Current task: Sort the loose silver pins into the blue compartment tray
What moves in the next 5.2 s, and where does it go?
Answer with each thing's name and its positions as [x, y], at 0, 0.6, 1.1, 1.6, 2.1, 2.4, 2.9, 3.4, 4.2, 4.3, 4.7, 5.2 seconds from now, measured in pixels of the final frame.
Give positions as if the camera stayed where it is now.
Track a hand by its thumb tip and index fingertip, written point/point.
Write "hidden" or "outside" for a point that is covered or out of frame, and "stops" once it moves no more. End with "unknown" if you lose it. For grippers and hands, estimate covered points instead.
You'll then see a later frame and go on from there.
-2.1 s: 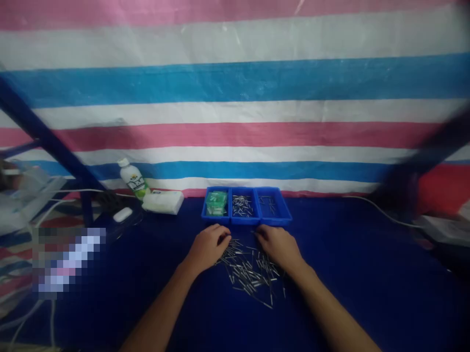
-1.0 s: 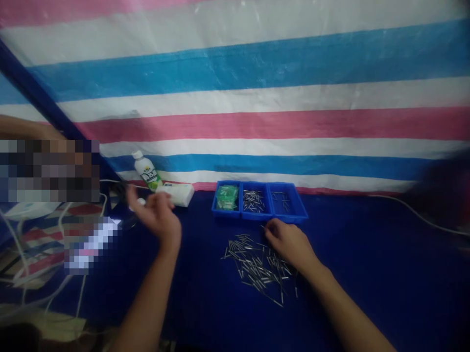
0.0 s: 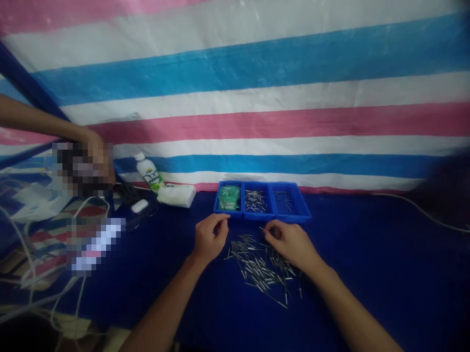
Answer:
silver pin: [262, 229] [256, 237] [258, 232] [259, 227] [261, 223] [276, 220] [269, 231] [268, 230] [265, 229] [263, 228] [254, 234] hidden
left hand: [225, 220]/[230, 218] [227, 221]/[233, 219] [136, 174]/[110, 167] [172, 184]/[157, 170] [243, 232]/[250, 230] [240, 227]/[246, 225] [241, 233]/[246, 230] [241, 232]/[247, 228] [241, 232]/[247, 228] [242, 232]/[247, 227] [251, 234]/[253, 237] [241, 235]/[244, 235]
right hand: [267, 231]/[266, 233] [261, 236]/[258, 239] [269, 226]/[256, 223] [267, 225]/[259, 223] [267, 220]/[266, 223] [279, 209]/[280, 223] [272, 230]/[270, 231] [271, 231]/[271, 231] [270, 227]/[268, 231] [269, 226]/[266, 229] [258, 230]/[257, 236] [255, 241]/[251, 242]

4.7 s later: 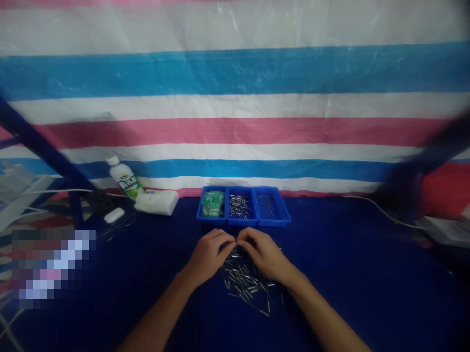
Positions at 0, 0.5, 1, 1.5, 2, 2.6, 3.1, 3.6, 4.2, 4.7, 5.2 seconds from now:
silver pin: hidden hidden hidden hidden hidden hidden hidden hidden [233, 237] [245, 224] [242, 227]
left hand: [234, 241]/[236, 244] [224, 243]/[227, 242] [225, 241]/[227, 239] [225, 242]/[228, 239] [225, 242]/[228, 239] [226, 246]/[233, 236] [228, 249]/[236, 241] [232, 243]/[234, 246] [225, 236]/[228, 242] [216, 228]/[220, 233] [101, 183]/outside
right hand: [240, 238]/[239, 243] [238, 248]/[234, 249] [255, 222]/[250, 215] [245, 208]/[246, 210] [242, 210]/[243, 208] [252, 244]/[242, 243] [250, 243]/[247, 243] [249, 249]/[245, 250] [240, 234]/[243, 244] [246, 224]/[245, 221] [244, 228]/[242, 229]

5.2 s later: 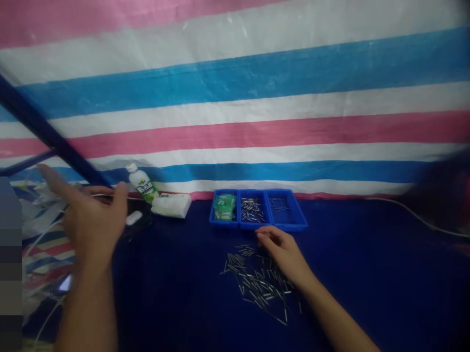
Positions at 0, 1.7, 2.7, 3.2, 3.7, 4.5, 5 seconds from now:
silver pin: hidden hidden hidden hidden [249, 247] [264, 230] [281, 212]
left hand: [124, 190]/[39, 168] [145, 211]/[129, 210] unknown
right hand: [258, 233]/[255, 234] [256, 237]/[252, 239] [253, 254]/[247, 253] [265, 255]/[245, 250] [259, 247]/[246, 247] [266, 229]/[265, 226] [283, 215]/[284, 223]

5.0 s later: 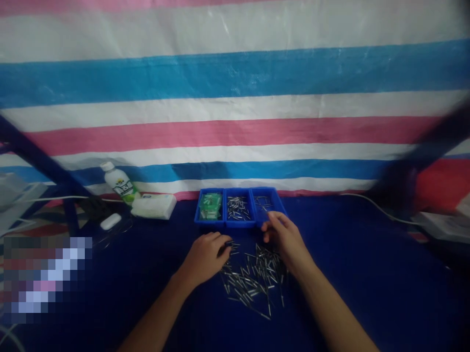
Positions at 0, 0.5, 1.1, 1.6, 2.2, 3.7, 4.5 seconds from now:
left hand: [228, 245]/[233, 241] [220, 240]/[226, 238] [215, 241]/[222, 241] [216, 242]/[223, 240] [217, 242]/[224, 241] [220, 242]/[227, 238] [223, 241]/[226, 244]
right hand: [266, 212]/[267, 220] [238, 253]/[236, 251] [229, 271]/[230, 267] [241, 263]/[242, 262] [243, 254]/[238, 257] [250, 245]/[248, 244] [254, 243]/[238, 242]

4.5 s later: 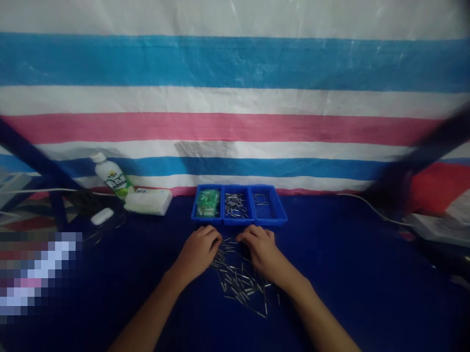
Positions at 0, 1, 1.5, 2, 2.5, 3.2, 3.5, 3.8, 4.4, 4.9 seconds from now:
silver pin: hidden [252, 237] [240, 241] [234, 248] [233, 242] [235, 238] [233, 237] [245, 238] hidden hidden
left hand: [220, 239]/[223, 243] [219, 241]/[223, 241] [225, 242]/[228, 240] [232, 251]/[237, 251] [227, 244]/[230, 248] [227, 241]/[232, 244] [226, 239]/[230, 241] [222, 236]/[227, 238] [222, 239]/[227, 237] [224, 246]/[229, 242]
right hand: [252, 242]/[236, 240] [254, 234]/[257, 239] [244, 243]/[244, 246] [238, 249]/[238, 251] [237, 239]/[242, 248] [240, 232]/[245, 246] [240, 233]/[241, 240] [250, 223]/[252, 238] [235, 247]/[230, 245] [237, 245]/[232, 246]

